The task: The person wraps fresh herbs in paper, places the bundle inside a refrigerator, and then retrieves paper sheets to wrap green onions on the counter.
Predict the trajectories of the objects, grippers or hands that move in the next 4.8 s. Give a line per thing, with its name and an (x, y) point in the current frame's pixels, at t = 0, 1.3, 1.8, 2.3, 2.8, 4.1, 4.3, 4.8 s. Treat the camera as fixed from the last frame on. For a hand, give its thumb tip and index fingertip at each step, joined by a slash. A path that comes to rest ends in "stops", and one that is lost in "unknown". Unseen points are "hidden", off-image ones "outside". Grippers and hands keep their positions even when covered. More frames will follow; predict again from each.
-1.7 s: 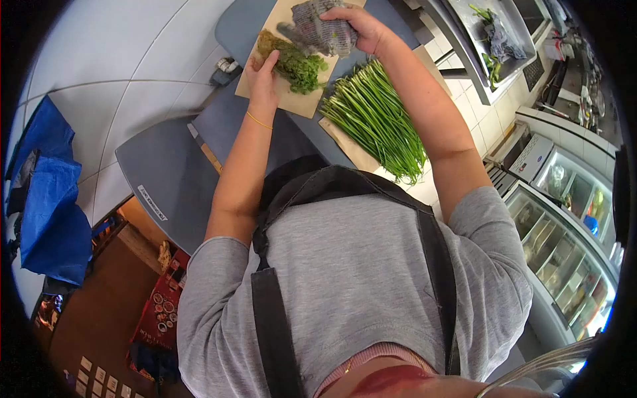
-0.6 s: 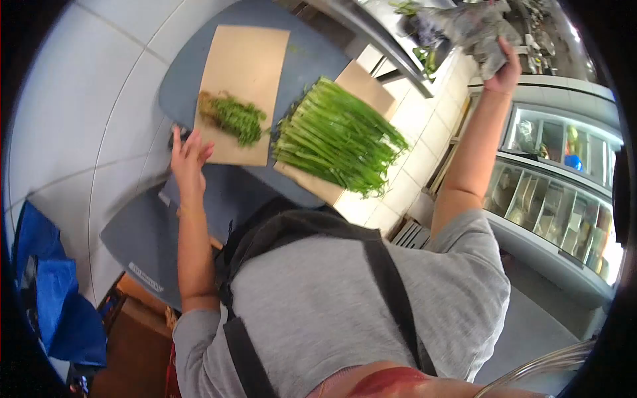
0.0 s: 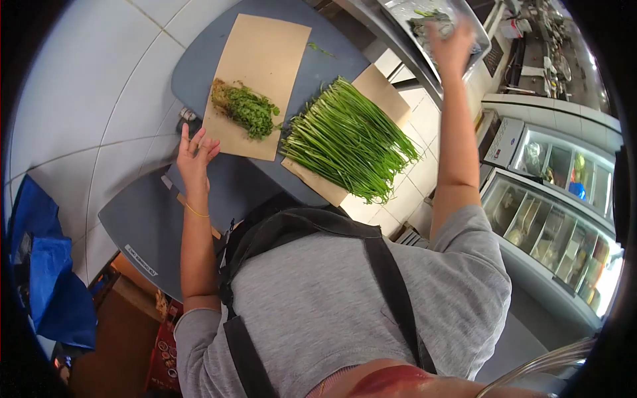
bunch of cilantro: (246, 108) (246, 108) (238, 109) (244, 109) (249, 106) (231, 110) (238, 105) (238, 105)
brown paper sheet: (258, 78) (258, 78) (252, 100) (247, 107) (246, 121) (239, 128) (241, 121) (240, 120)
left hand: (206, 137)/(187, 126) (212, 153)/(216, 129) (217, 150)/(220, 141) (219, 149)/(220, 145) (217, 159)/(219, 154) stops
right hand: (423, 24)/(450, 13) (489, 50)/(495, 53) (239, 113)/(240, 90) (245, 100)/(242, 80) (252, 82)/(246, 73) (241, 105)/(236, 101) (379, 19)/(385, 15) (262, 99)/(259, 86)

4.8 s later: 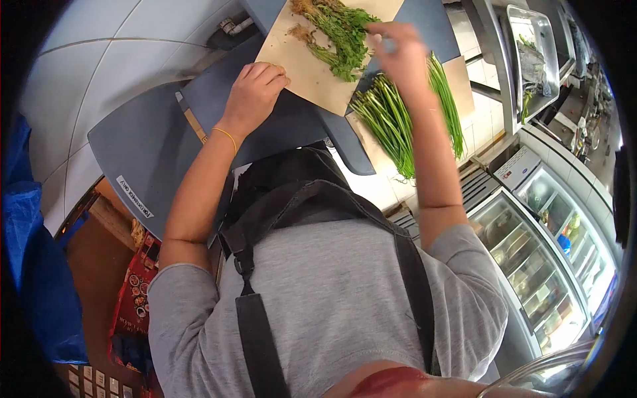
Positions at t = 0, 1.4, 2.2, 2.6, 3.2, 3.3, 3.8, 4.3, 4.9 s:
bunch of cilantro: (335, 34) (327, 40) (320, 40) stops
left hand: (281, 86)/(286, 80) (284, 85)/(301, 69) (279, 86)/(301, 69) (280, 94)/(302, 75) (260, 113)/(267, 85) (240, 118)/(242, 91) (230, 123)/(231, 99) (233, 119)/(234, 95) (236, 118)/(238, 95)
right hand: (369, 41)/(371, 25) (358, 24)/(351, 11) (332, 56)/(323, 44) (345, 25)/(338, 16) (359, 1)/outside (360, 2)/(368, 2) (359, 2)/outside outside (353, 7)/outside

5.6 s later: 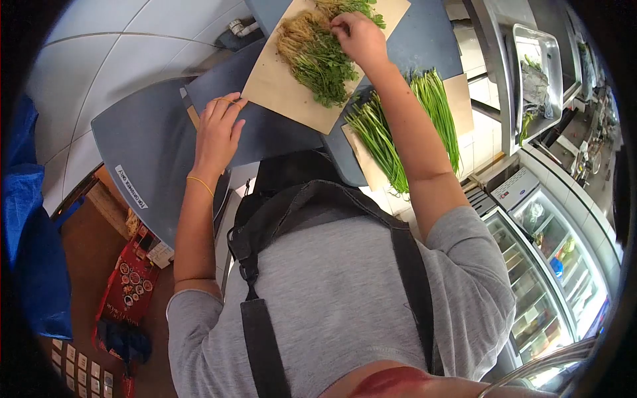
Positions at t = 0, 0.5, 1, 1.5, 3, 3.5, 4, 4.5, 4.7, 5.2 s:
bunch of cilantro: (318, 54) (317, 51) (320, 47) (334, 40) (331, 28) (332, 33) (329, 32) (329, 38) stops
brown paper sheet: (320, 60) (320, 60) (320, 60) (320, 60) (328, 44) (321, 69) (315, 58) stops
left hand: (240, 121)/(245, 99) (240, 121)/(244, 99) (291, 79)/(302, 62) (305, 55)/(318, 38) (294, 71)/(299, 66) (280, 87)/(290, 82) (276, 97)/(282, 90) (278, 94)/(283, 88) (275, 93)/(288, 83) (273, 93)/(288, 82)
right hand: (332, 33)/(334, 23) (327, 46)/(325, 32) (331, 59)/(318, 40) (352, 42)/(343, 29) (315, 108)/(322, 71) (324, 64)/(325, 44) (312, 84)/(300, 68) (301, 96)/(290, 85) (306, 94)/(299, 83) (309, 78)/(312, 66)

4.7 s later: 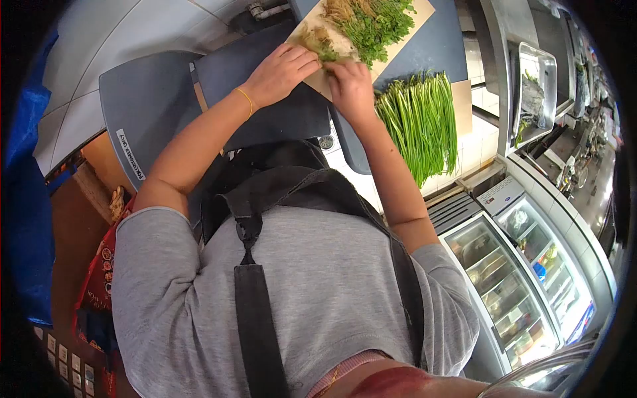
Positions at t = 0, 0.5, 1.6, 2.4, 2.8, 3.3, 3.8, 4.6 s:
bunch of cilantro: (364, 28) (362, 29) (350, 37) (348, 39) (348, 42) (349, 41) (355, 26) (364, 24)
left hand: (303, 72)/(317, 63) (299, 72)/(315, 63) (305, 61)/(319, 57) (305, 63)/(321, 57) (305, 65)/(319, 58) (305, 66)/(319, 58) (308, 65)/(319, 54) (322, 56)/(335, 53)
right hand: (333, 77)/(328, 66) (334, 64)/(338, 53) (360, 36)/(358, 24) (351, 28)/(353, 16) (372, 16)/(365, 5) (374, 6)/outside (324, 87)/(334, 54) (356, 64)/(360, 49)

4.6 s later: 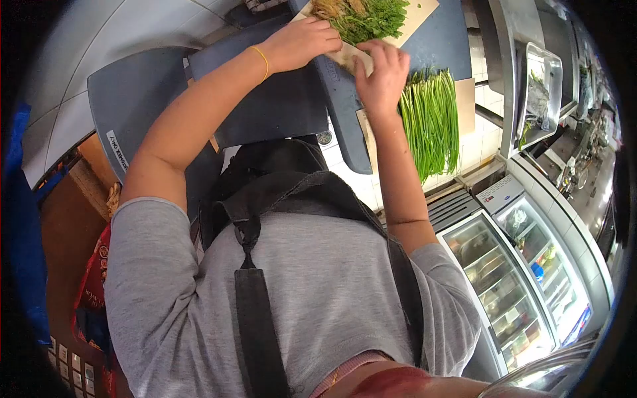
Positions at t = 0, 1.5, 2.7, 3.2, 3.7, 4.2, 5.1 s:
bunch of cilantro: (365, 17) (393, 5) (376, 3) hidden hidden hidden hidden
brown paper sheet: (360, 48) (373, 18) (377, 15) (387, 1) (377, 19) (369, 9) (349, 119)
left hand: (320, 50)/(333, 47) (360, 12)/(373, 5) (357, 20)/(365, 2) (366, 2)/outside (346, 27)/(358, 8) outside (328, 220)/(468, 43)
right hand: (355, 60)/(360, 44) (374, 24)/(378, 13) (376, 20)/(379, 13) (378, 21)/outside (370, 39)/(373, 16) (371, 16)/outside (321, 172)/(310, 123)

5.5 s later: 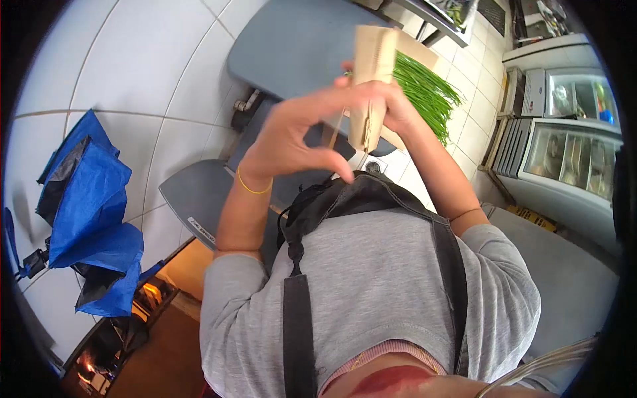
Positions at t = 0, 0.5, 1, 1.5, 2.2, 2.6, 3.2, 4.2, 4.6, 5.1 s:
brown paper sheet: (371, 85) (475, 183) (509, 217) (554, 168) (556, 79) (577, 63) (563, 40) (507, 1) (518, 6) (531, 14)
yellow rubber band: (364, 107) (480, 170) (529, 154) (548, 147) (554, 74) (575, 63) hidden hidden hidden hidden
left hand: (348, 182)/(367, 97) (500, 232)/(502, 160) (518, 221)/(531, 216) (545, 148)/(555, 145) (554, 81)/(554, 67) (575, 61)/(567, 58) (561, 38)/(559, 36) outside outside (528, 9)/(525, 7)
right hand: (363, 87)/(345, 64) (466, 212)/(461, 183) (494, 218)/(495, 203) (560, 165)/(550, 154) (557, 125)/(562, 123) (587, 67)/(578, 55) unknown

